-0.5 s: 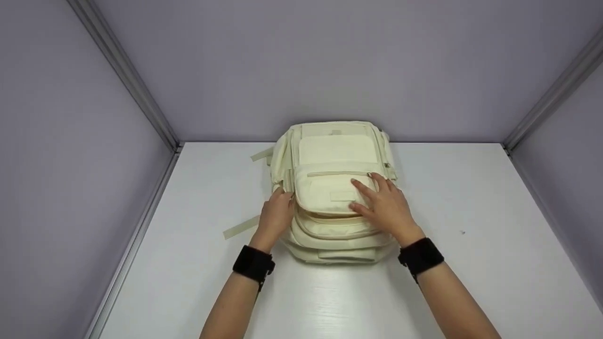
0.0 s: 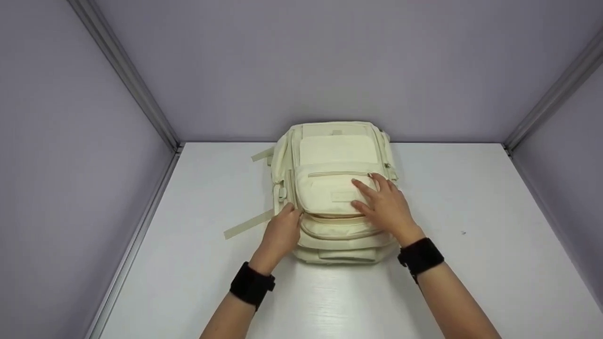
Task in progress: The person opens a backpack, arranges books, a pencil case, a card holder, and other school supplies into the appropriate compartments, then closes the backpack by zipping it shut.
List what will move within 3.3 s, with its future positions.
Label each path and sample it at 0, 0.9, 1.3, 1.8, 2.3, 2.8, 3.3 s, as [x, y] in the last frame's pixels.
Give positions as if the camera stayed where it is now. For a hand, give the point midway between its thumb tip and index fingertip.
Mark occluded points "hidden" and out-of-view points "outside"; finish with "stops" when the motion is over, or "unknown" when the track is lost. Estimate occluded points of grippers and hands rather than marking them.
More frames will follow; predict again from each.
left hand: [303, 214] [330, 225] [332, 226] [342, 230] [332, 209] [328, 207] unknown
right hand: [354, 190] [355, 190] [350, 199] [337, 225] [338, 225] [348, 223] unknown

